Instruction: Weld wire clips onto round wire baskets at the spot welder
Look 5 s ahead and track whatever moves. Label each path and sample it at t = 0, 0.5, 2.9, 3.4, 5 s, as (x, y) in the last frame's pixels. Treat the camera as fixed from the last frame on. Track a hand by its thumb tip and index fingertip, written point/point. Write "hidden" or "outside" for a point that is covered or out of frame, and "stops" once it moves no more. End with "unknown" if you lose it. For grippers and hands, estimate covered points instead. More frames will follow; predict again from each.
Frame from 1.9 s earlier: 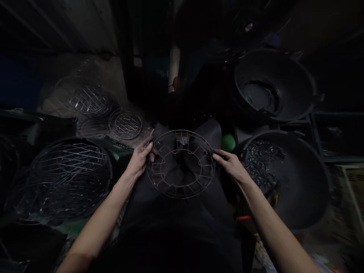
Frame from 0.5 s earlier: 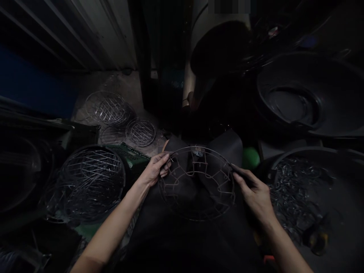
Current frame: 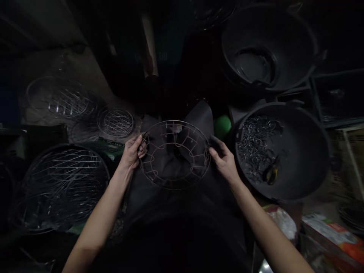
round wire basket frame: (175, 154) (147, 163) (167, 178) (182, 173) (179, 157)
round wire grate: hidden hidden (18, 219) (179, 185) (177, 164)
left hand: (144, 137)/(145, 139) (117, 152)/(115, 157) (10, 195)/outside (148, 155)/(150, 142) (155, 146)/(161, 138)
right hand: (208, 147)/(207, 139) (176, 148)/(175, 140) (217, 172)/(214, 156) (222, 164)/(216, 146) (205, 164)/(212, 148)

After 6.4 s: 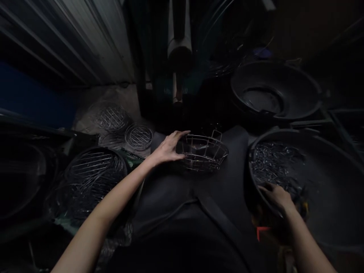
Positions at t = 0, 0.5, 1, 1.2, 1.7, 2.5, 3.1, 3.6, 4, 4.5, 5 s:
round wire basket frame: (202, 153) (204, 153) (206, 151) (200, 149) (196, 135) (185, 114) (182, 109) (181, 112) (192, 141) (194, 144) (195, 142)
round wire grate: (202, 159) (203, 158) (204, 156) (200, 153) (195, 138) (182, 116) (179, 111) (179, 115) (190, 143) (194, 145) (193, 143)
small wire clip: hidden hidden (237, 177) (223, 165) (196, 138) (184, 115) (180, 110) (183, 114) hidden hidden hidden
left hand: (187, 154)/(191, 131) (187, 157)/(191, 132) (194, 159)/(198, 134) (185, 153)/(191, 133) (180, 146)/(187, 125) (170, 127)/(173, 107) (168, 122)/(171, 102) (169, 119)/(170, 102) (187, 147)/(193, 127) (178, 148)/(179, 128) (181, 147)/(183, 126)
right hand: (260, 183)/(265, 190) (264, 183)/(263, 183) (243, 173)/(243, 175) (222, 161)/(223, 161) (197, 137)/(197, 139) (184, 117)/(185, 119) (180, 113)/(181, 114) (187, 116)/(187, 112) (254, 171)/(260, 174) (263, 178)/(265, 181) (235, 169)/(234, 173)

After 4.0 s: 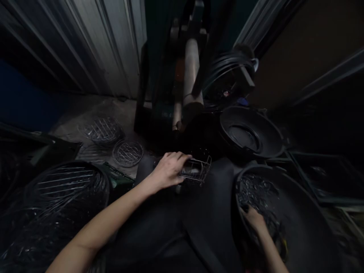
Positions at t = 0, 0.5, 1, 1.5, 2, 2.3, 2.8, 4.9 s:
round wire basket frame: (188, 169) (190, 171) (191, 170) (190, 167) (185, 160) (180, 155) (177, 143) (190, 171)
round wire grate: (188, 173) (190, 174) (191, 173) (190, 170) (185, 163) (180, 159) (177, 147) (190, 174)
small wire clip: hidden hidden (222, 208) (208, 177) (194, 162) (192, 158) (185, 142) hidden
left hand: (183, 177)/(192, 157) (173, 175)/(177, 155) (178, 175)/(182, 155) (178, 171)/(188, 154) (174, 167)/(184, 152) (171, 163)/(181, 150) (168, 153)/(173, 138) (171, 175)/(174, 152)
right hand: (240, 204)/(245, 208) (248, 213)/(250, 215) (226, 203)/(224, 206) (211, 179)/(206, 186) (194, 163)/(190, 168) (191, 159)/(187, 162) (184, 146)/(181, 149) unknown

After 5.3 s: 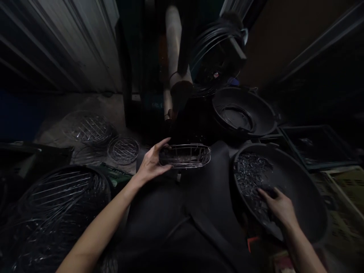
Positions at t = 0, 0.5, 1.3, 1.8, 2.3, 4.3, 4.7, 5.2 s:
round wire basket frame: (185, 156) (185, 158) (177, 149) (175, 141) (169, 132) (185, 162) (188, 160) (175, 147)
round wire grate: (185, 160) (185, 162) (177, 153) (175, 145) (169, 136) (185, 165) (188, 163) (175, 152)
small wire clip: hidden (195, 158) (186, 149) (183, 140) (176, 129) hidden hidden hidden
left hand: (171, 164)/(168, 139) (177, 165)/(184, 148) (170, 157)/(177, 143) (167, 152)/(172, 136) (162, 143)/(164, 127) (167, 171)/(166, 150) (171, 169)/(175, 149) (167, 158)/(177, 143)
right hand: (256, 187)/(259, 187) (196, 159)/(194, 159) (186, 151)/(183, 153) (183, 143)/(181, 146) (175, 132)/(174, 136) unknown

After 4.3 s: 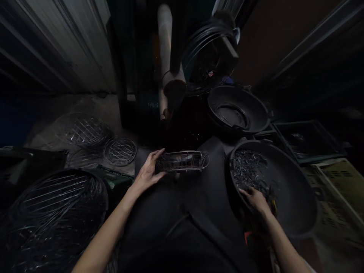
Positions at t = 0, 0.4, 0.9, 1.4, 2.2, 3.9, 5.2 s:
round wire basket frame: (182, 162) (185, 159) (171, 147) (164, 138) (163, 127) (182, 163) (163, 138)
round wire grate: (182, 165) (185, 163) (172, 152) (164, 142) (163, 131) (182, 167) (163, 142)
small wire clip: hidden hidden (183, 148) (172, 137) (169, 122) hidden hidden
left hand: (165, 171)/(163, 150) (168, 169)/(171, 149) (164, 158)/(173, 143) (156, 151)/(160, 134) (157, 138)/(158, 119) (165, 170)/(164, 148) (152, 147)/(161, 133)

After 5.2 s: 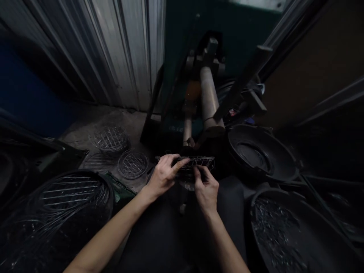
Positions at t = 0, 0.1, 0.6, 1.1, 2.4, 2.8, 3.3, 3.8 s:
round wire basket frame: (187, 165) (185, 161) (188, 154) (188, 154) (201, 192) (202, 185) (188, 165) (187, 160)
round wire grate: (187, 168) (185, 164) (188, 158) (188, 158) (201, 196) (202, 189) (188, 169) (187, 164)
small wire clip: (195, 165) (194, 160) (196, 154) (195, 155) hidden hidden hidden hidden
small wire clip: hidden hidden hidden hidden hidden (217, 196) (197, 164) (196, 159)
left hand: (175, 170)/(188, 159) (174, 165)/(186, 155) (179, 159)/(188, 149) (180, 159)/(189, 149) (182, 200)/(188, 174) (191, 192)/(201, 171) (176, 171)/(189, 156) (176, 164)/(188, 152)
right hand: (195, 168)/(192, 168) (193, 164)/(190, 163) (195, 158)/(193, 159) (195, 157)/(192, 158) (276, 238)/(282, 245) (217, 198)/(216, 199) (196, 167)/(195, 169) (195, 163)/(194, 166)

